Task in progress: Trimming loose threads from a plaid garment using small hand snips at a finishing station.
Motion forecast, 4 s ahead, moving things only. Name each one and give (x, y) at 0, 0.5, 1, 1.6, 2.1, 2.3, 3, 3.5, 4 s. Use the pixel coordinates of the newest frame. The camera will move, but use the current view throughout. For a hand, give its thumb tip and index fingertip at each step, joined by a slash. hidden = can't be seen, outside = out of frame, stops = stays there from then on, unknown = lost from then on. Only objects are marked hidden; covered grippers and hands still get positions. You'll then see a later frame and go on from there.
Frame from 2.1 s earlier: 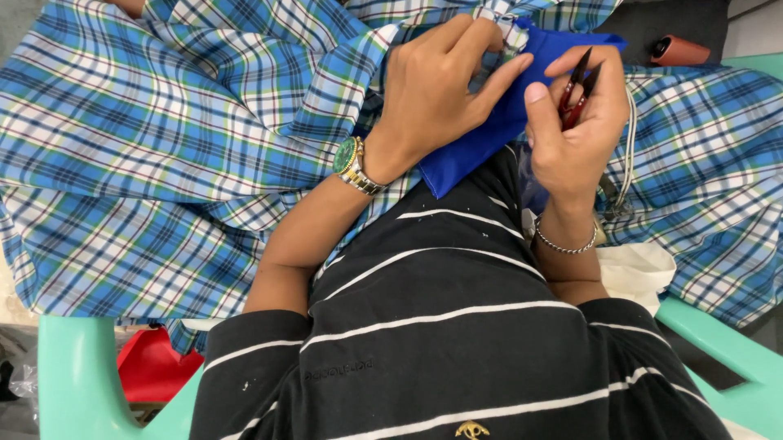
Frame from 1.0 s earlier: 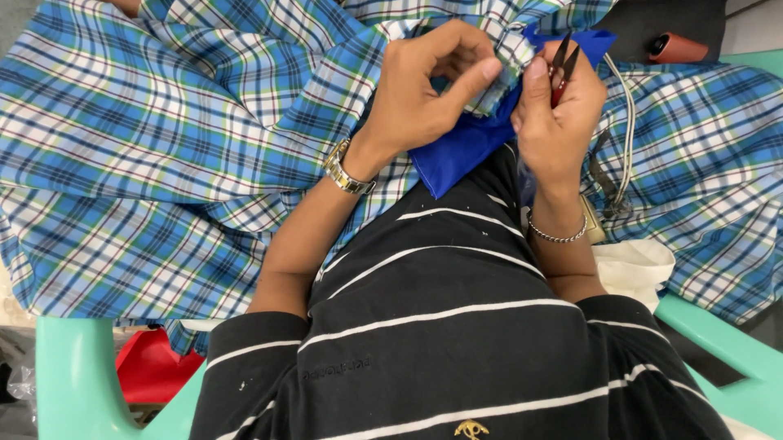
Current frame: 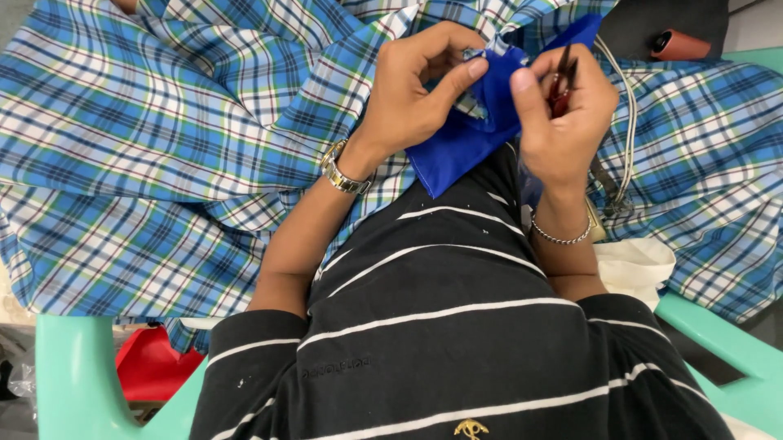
red-handled thread snips: (560, 86) (572, 99) (534, 98) (549, 73) (565, 78) (528, 84) (506, 53) hidden hidden
blue plaid garment with blue pocket lining: (288, 95) (289, 97) (290, 95) (287, 96) (288, 96) (285, 96) (286, 90) (192, 121) (256, 93)
left hand: (486, 63)/(487, 62) (488, 70)/(499, 74) (467, 36)/(459, 64) (498, 92)/(483, 85) (498, 51)/(503, 53) (499, 54)/(508, 54) (485, 16)/(481, 40) (352, 83)/(350, 65) (438, 61)/(446, 47)
right hand: (521, 69)/(531, 84) (511, 82)/(544, 67) (483, 80)/(502, 79) (524, 62)/(526, 83) (567, 88)/(540, 74) (513, 92)/(514, 87) (525, 27)/(507, 41) (356, 9)/(378, 17) (564, 97)/(543, 74)

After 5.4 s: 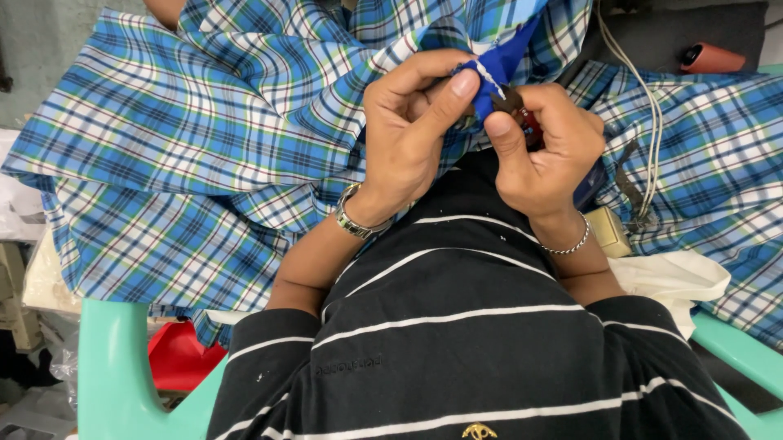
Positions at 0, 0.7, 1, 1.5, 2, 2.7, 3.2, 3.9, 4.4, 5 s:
left hand: (466, 82)/(476, 68) (467, 81)/(477, 69) (468, 82)/(476, 71) (482, 94)/(497, 84) (475, 82)/(491, 104) (481, 90)/(502, 94) (479, 88)/(500, 79) (482, 85)/(501, 78) (482, 88)/(500, 83) (486, 90)/(499, 86)
right hand: (494, 117)/(499, 111) (494, 114)/(500, 109) (494, 119)/(504, 116) (496, 125)/(507, 113) (495, 108)/(509, 104) (500, 107)/(510, 103) (498, 99)/(508, 92) stops

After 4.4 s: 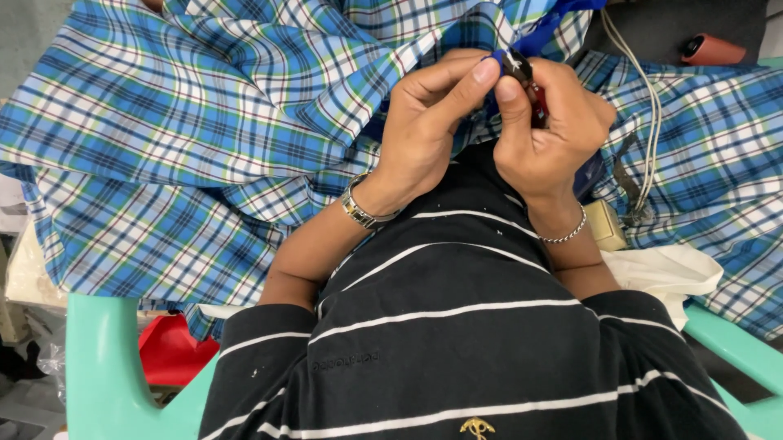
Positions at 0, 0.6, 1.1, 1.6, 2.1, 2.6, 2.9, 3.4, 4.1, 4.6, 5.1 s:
red-handled thread snips: (529, 88) (530, 91) (588, 63) (563, 98) (598, 91) (541, 91) (542, 93) (566, 78) (532, 89) stops
left hand: (488, 76)/(507, 71) (492, 79)/(505, 74) (485, 75)/(499, 67) (504, 91)/(515, 85) (502, 92)/(515, 85) (495, 86)/(511, 70) (498, 90)/(514, 74) (491, 77)/(506, 65) (482, 75)/(494, 51) stops
right hand: (506, 85)/(515, 77) (505, 86)/(516, 81) (577, 80)/(558, 78) (527, 80)/(537, 71) (621, 89)/(575, 70) (518, 99)/(523, 87) (523, 96)/(527, 93) (560, 96)/(537, 84) (507, 91)/(514, 90) stops

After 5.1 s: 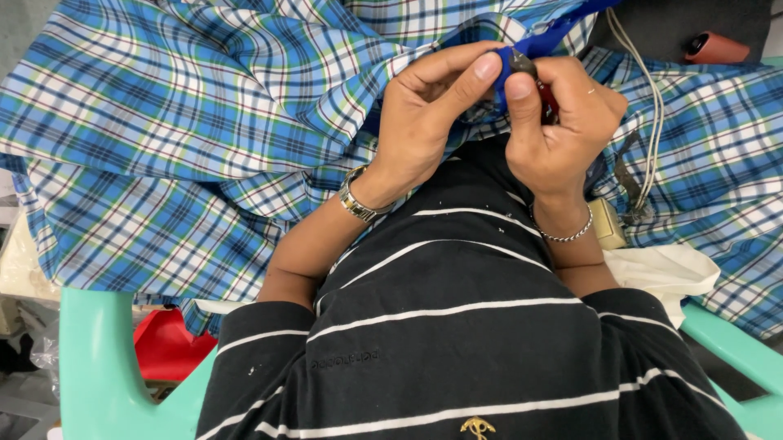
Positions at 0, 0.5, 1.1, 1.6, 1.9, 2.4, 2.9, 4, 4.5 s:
red-handled thread snips: (537, 83) (561, 88) (535, 90) (535, 93) (533, 89) (533, 93) (534, 89) (535, 85) (534, 83)
left hand: (489, 71)/(500, 48) (480, 59)/(494, 36) (477, 58)/(491, 36) (478, 62)/(493, 44) (478, 62)/(494, 45) (475, 54)/(495, 41) (474, 55)/(496, 44) (481, 59)/(494, 39) (488, 63)/(499, 45)
right hand: (516, 81)/(520, 88) (542, 84)/(538, 88) (513, 89)/(516, 93) (513, 92)/(514, 95) (516, 88)/(514, 96) (504, 94)/(516, 90) (508, 86)/(516, 88) (507, 87)/(524, 90) (510, 82)/(516, 87)

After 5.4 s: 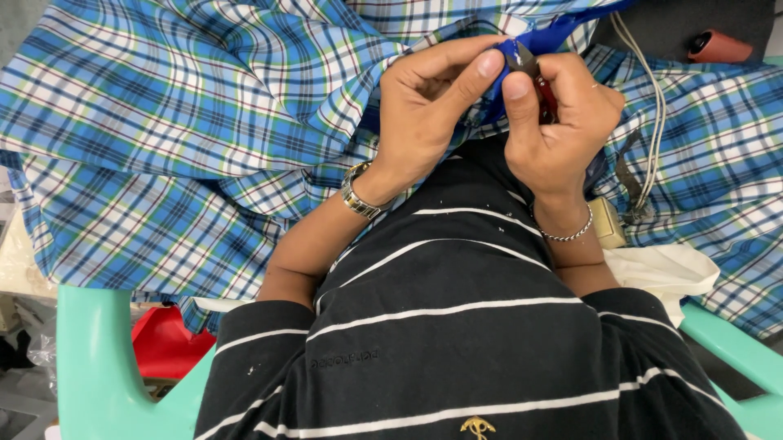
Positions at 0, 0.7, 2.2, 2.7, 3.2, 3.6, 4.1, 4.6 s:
red-handled thread snips: (537, 81) (540, 76) (551, 68) (536, 79) (539, 79) (540, 79) (538, 76) (557, 80)
blue plaid garment with blue pocket lining: (288, 86) (286, 83) (279, 75) (273, 69) (275, 69) (275, 70) (274, 65) (268, 69)
left hand: (493, 65)/(504, 43) (491, 58)/(504, 34) (510, 55)/(511, 22) (503, 54)/(506, 16) (508, 57)/(511, 19) (509, 62)/(510, 25) (511, 56)/(511, 18) (507, 53)/(505, 20)
right hand: (513, 81)/(522, 91) (515, 78)/(522, 88) (551, 72)/(524, 78) (524, 74)/(513, 81) (529, 69)/(513, 76) (524, 74)/(515, 78) (524, 66)/(512, 77) (529, 73)/(530, 77)

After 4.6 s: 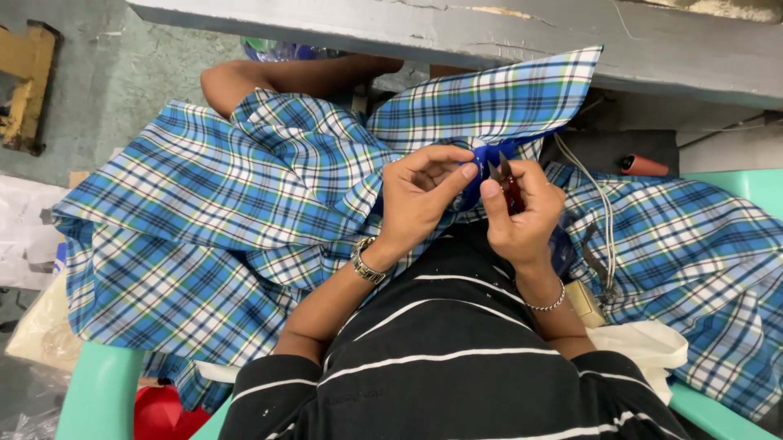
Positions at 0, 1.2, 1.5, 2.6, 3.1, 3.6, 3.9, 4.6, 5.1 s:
red-handled thread snips: (507, 183) (493, 185) (492, 186) (509, 180) (515, 170) (492, 186) stops
right hand: (487, 178)/(490, 182) (477, 183)/(483, 183) (479, 182)/(481, 185) (491, 177)/(498, 177) (508, 177)/(501, 175) (473, 185)/(478, 185) stops

